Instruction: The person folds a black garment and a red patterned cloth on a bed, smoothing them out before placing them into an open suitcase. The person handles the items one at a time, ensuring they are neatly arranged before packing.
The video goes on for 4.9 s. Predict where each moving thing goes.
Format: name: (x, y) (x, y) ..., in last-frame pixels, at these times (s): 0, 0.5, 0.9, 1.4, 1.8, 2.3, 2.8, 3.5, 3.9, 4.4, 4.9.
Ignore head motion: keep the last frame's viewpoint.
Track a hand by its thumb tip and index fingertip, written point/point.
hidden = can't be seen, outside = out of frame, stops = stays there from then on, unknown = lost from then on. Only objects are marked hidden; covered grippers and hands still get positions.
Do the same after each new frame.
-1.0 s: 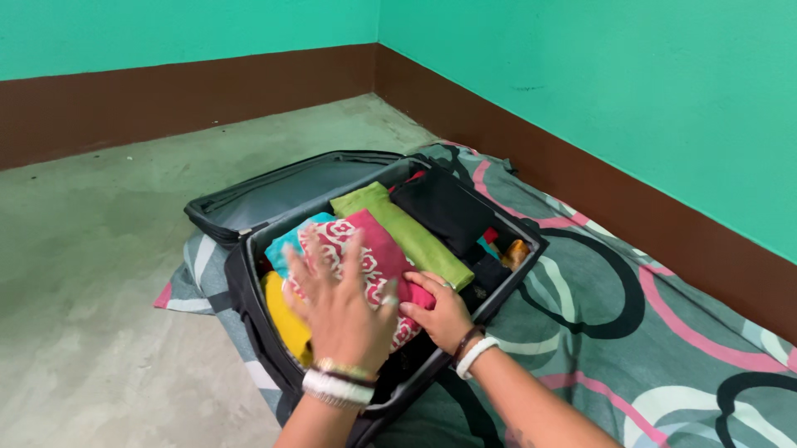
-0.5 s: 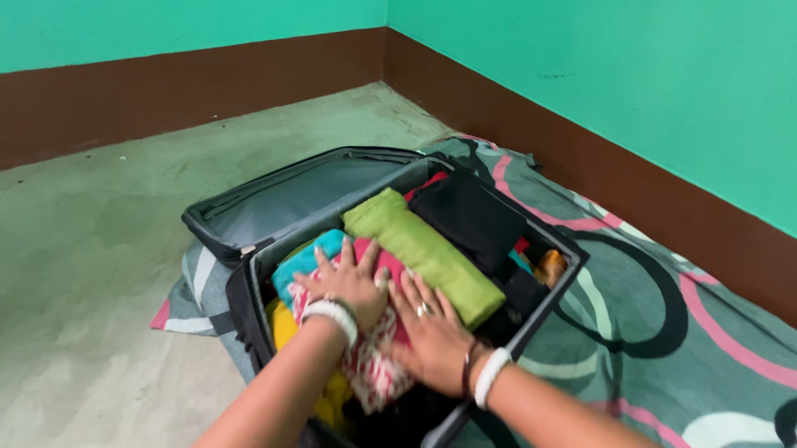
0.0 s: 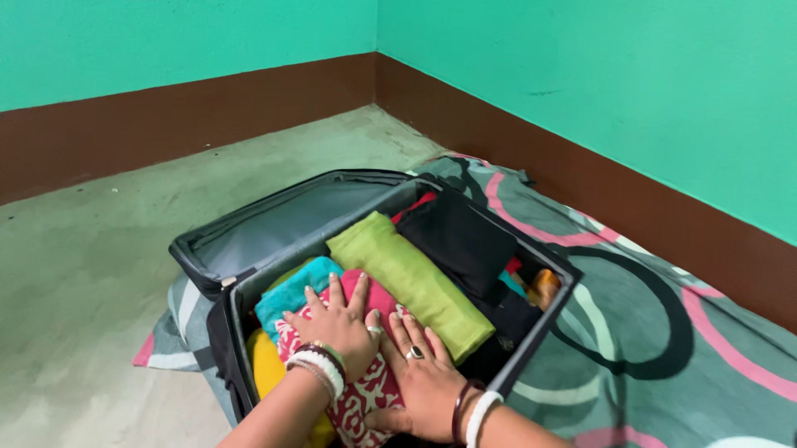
black suitcase: (384, 317) (382, 340) (392, 337) outside outside stops
left hand: (376, 315)/(361, 275) (374, 312)/(359, 276) (374, 306)/(356, 274) (451, 363)/(428, 313) (493, 301)/(488, 268) (492, 298)/(486, 267) (455, 320)/(431, 289) (429, 305)/(404, 271) (667, 426)/(649, 382) outside outside
right hand: (369, 423)/(380, 323) (484, 419)/(467, 404) (489, 416)/(480, 412) outside (470, 388)/(505, 301) (469, 379)/(499, 293) (444, 426)/(456, 352) outside/(451, 400) outside outside outside

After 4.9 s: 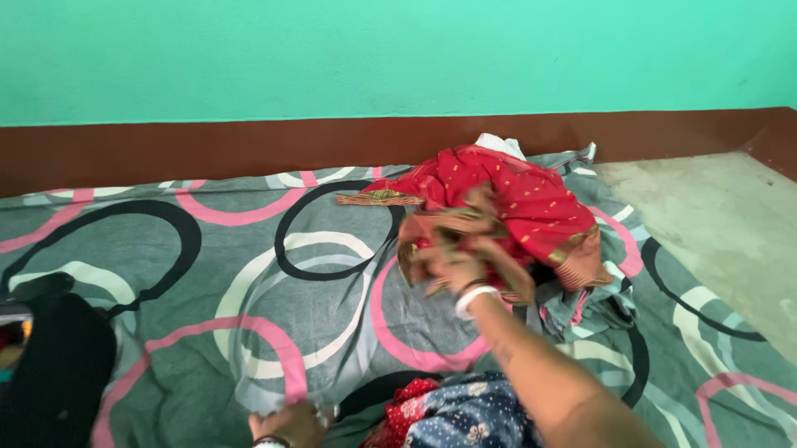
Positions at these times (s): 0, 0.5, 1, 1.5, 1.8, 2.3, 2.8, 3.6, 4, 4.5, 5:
red patterned cloth with gold border: (501, 214) (411, 290) (359, 315) (353, 308) (380, 306) (553, 256) (396, 99) (380, 325) (377, 325) (412, 329) (411, 338)
left hand: (325, 424)/(306, 391) (315, 377)/(292, 343) (170, 410)/(148, 401) (219, 417)/(163, 373) (334, 345)/(305, 272) (390, 384)/(414, 313) (119, 92)/(100, 45) (204, 382)/(189, 358) (222, 382)/(199, 321) (193, 356)/(169, 372) (177, 369)/(127, 353)
right hand: (438, 264)/(435, 270) outside/(306, 440) (438, 313)/(439, 321) (457, 264)/(451, 266) (494, 204)/(494, 156) (763, 126)/(796, 78) (660, 62)/(670, 64) (560, 311)/(563, 315) (558, 281)/(551, 286) (654, 336)/(650, 342) (676, 336)/(675, 340)

